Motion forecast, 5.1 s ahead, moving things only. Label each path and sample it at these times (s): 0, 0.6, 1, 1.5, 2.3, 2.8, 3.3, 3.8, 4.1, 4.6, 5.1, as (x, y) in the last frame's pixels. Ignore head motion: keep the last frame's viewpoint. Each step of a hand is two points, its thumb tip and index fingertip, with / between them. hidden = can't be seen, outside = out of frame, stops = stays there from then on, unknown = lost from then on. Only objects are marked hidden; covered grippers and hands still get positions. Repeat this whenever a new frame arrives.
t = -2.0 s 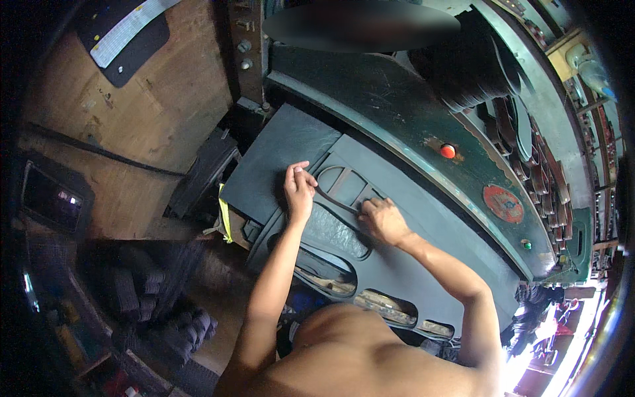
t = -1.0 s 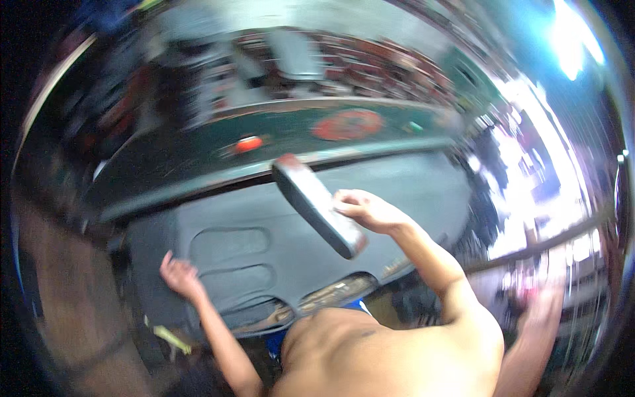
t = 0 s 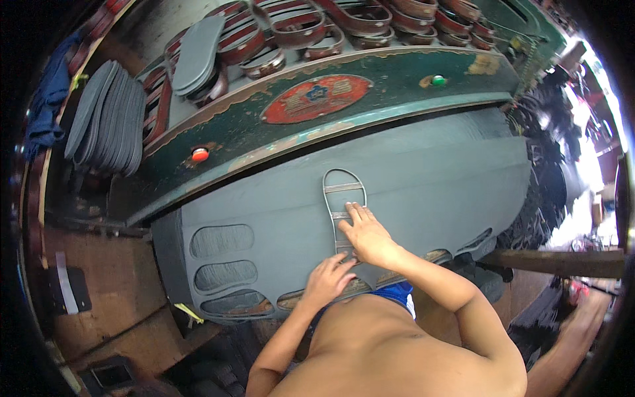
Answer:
sole-shaped metal cutting die: (346, 213) (349, 215) (356, 207) (387, 199) (470, 193) stops
small stack of gray rubber soles: (346, 213) (349, 215) (356, 206) (374, 208) (267, 249) (160, 45) (177, 64) (340, 224) (346, 225) (347, 234) (352, 240)
left hand: (353, 275)/(352, 264) (359, 267)/(355, 265) (379, 259)/(376, 253) (394, 246)/(367, 211) (254, 285)/(240, 268) (143, 89)/(163, 83) (164, 80)/(174, 81) (320, 272)/(298, 258) (340, 270)/(317, 248) (334, 262)/(305, 238) (337, 264)/(316, 246)
right hand: (357, 248)/(343, 221) (357, 242)/(342, 208) (366, 235)/(354, 198) (387, 231)/(385, 206) (479, 202)/(489, 204) (439, 207)/(446, 198) (436, 187)/(444, 170) (392, 208)/(353, 169) (382, 224)/(370, 168) (376, 239)/(367, 203) (378, 243)/(376, 214)

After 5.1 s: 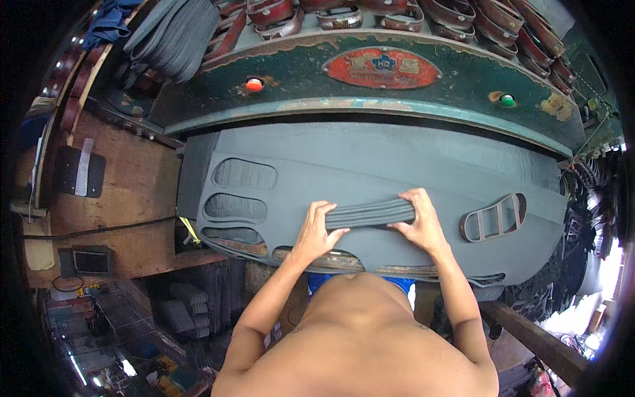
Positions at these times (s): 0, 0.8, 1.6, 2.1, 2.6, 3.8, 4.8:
sole-shaped metal cutting die: (493, 218) (493, 218) (501, 221) (402, 268) (329, 190) (321, 166) (321, 166)
large gray rubber sheet with cutouts: (377, 194) (377, 194) (377, 194) (377, 194) (375, 197) (376, 196) (388, 202)
small stack of gray rubber soles: (369, 213) outside outside stops
left hand: (346, 230)/(333, 203) (185, 30)/(202, 20) (275, 146)/(274, 131) (363, 271)/(361, 253) (311, 208)/(308, 197) (286, 224)/(271, 194) (280, 220)/(266, 194)
right hand: (393, 225)/(401, 195) (459, 208)/(468, 196) (482, 249)/(500, 221) (477, 284)/(426, 262) (446, 269)/(467, 272) (466, 236)/(478, 237) (459, 231)/(469, 232)

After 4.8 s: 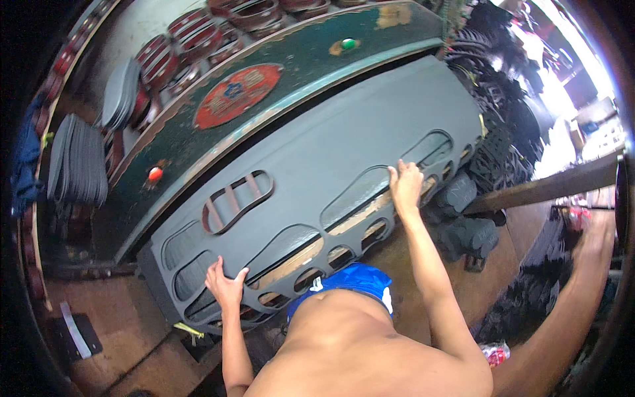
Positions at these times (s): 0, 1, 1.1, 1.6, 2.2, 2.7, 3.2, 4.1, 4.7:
sole-shaped metal cutting die: (238, 201) (237, 202) (237, 202) (237, 199) (237, 199) (237, 199) (237, 199) (244, 193) (253, 196)
large gray rubber sheet with cutouts: (317, 194) (285, 213) (285, 213) (285, 213) (285, 211) (279, 217) (283, 216) (286, 207) (267, 204)
left hand: (245, 272)/(219, 259) (238, 240)/(215, 223) (238, 242)/(213, 223) (237, 246)/(205, 228) (238, 238)/(197, 220) (253, 268)/(223, 260) (252, 267)/(239, 269) (232, 216)/(214, 198) (237, 236)/(224, 224)
right hand: (391, 169)/(400, 162) (283, 201)/(278, 168) (284, 201)/(278, 168) (318, 192)/(321, 167) (326, 229)/(340, 216) (327, 223)/(341, 208) (329, 226)/(341, 212) (287, 199)/(289, 170) (298, 191)/(299, 170)

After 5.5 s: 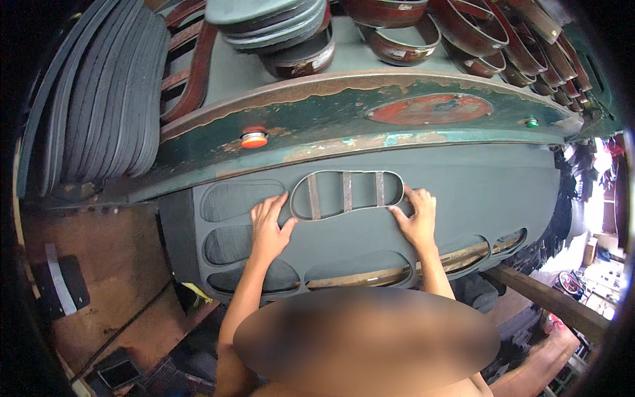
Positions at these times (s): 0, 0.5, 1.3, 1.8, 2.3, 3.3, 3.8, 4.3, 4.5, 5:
sole-shaped metal cutting die: (347, 194) (339, 170) (339, 170) (339, 170) (339, 170) (339, 170) (339, 170) (339, 170) (339, 170) (340, 208)
large gray rubber sheet with cutouts: (372, 223) (372, 223) (372, 223) (372, 223) (379, 208) (382, 209) (383, 213) (379, 224) (379, 229) (372, 232)
left hand: (292, 221)/(285, 194) (244, 172)/(233, 150) (242, 129)/(203, 113) (238, 127)/(205, 112) (237, 143)/(205, 119) (278, 267)/(273, 258) (268, 252)/(269, 239) (282, 268)/(280, 259) (297, 299)/(290, 298) (324, 233)/(325, 234)
right hand: (393, 209)/(404, 186) (506, 138)/(517, 129) (542, 109)/(556, 114) (451, 186)/(447, 190) (374, 274)/(378, 250) (370, 261)/(374, 243) (367, 253)/(372, 235) (372, 269)/(377, 251) (382, 293)/(383, 275) (370, 218)/(380, 204)

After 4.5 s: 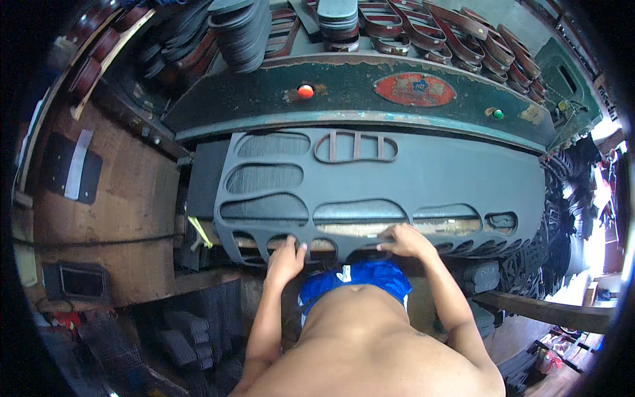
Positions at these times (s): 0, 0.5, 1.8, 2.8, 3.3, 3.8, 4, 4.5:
sole-shaped metal cutting die: (356, 148) (351, 162) (366, 182) (355, 195) (355, 197) (354, 201) (355, 197) (351, 139)
left hand: (302, 242)/(294, 245) (336, 182)/(336, 187) (324, 194)/(323, 179) (319, 220)/(312, 202) (313, 225)/(311, 193) (305, 225)/(309, 198) (305, 222)/(310, 193) (285, 150)/(291, 136)
right hand: (379, 246)/(381, 235) (373, 179)/(381, 171) (378, 196)/(376, 182) (384, 221)/(401, 197) (385, 226)/(400, 199) (384, 233)/(399, 205) (383, 228)/(401, 204) (442, 177)/(445, 169)

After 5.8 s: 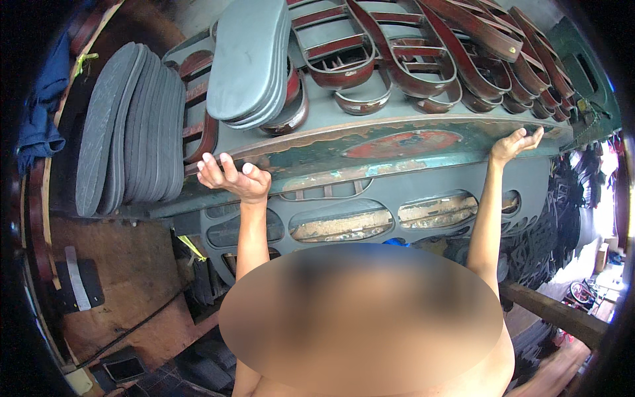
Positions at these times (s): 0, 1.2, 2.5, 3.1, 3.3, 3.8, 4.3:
sole-shaped metal cutting die: (325, 190) (325, 190) (325, 190) (325, 190) (325, 190) (333, 212) (310, 217)
large gray rubber sheet with cutouts: (372, 208) (372, 208) (389, 200) (367, 202) (361, 194) (358, 196) (338, 197)
left hand: (246, 165)/(221, 152) (247, 159)/(225, 147) (321, 219)/(317, 214) (328, 220)/(320, 220) (333, 232)/(327, 235) (290, 214)/(300, 217) (297, 218)/(304, 219)
right hand: (523, 128)/(542, 128) (414, 197)/(411, 190) (346, 233)/(355, 214) (354, 235)/(361, 216) (359, 248)/(367, 230) (319, 230)/(316, 195) (329, 233)/(324, 192)

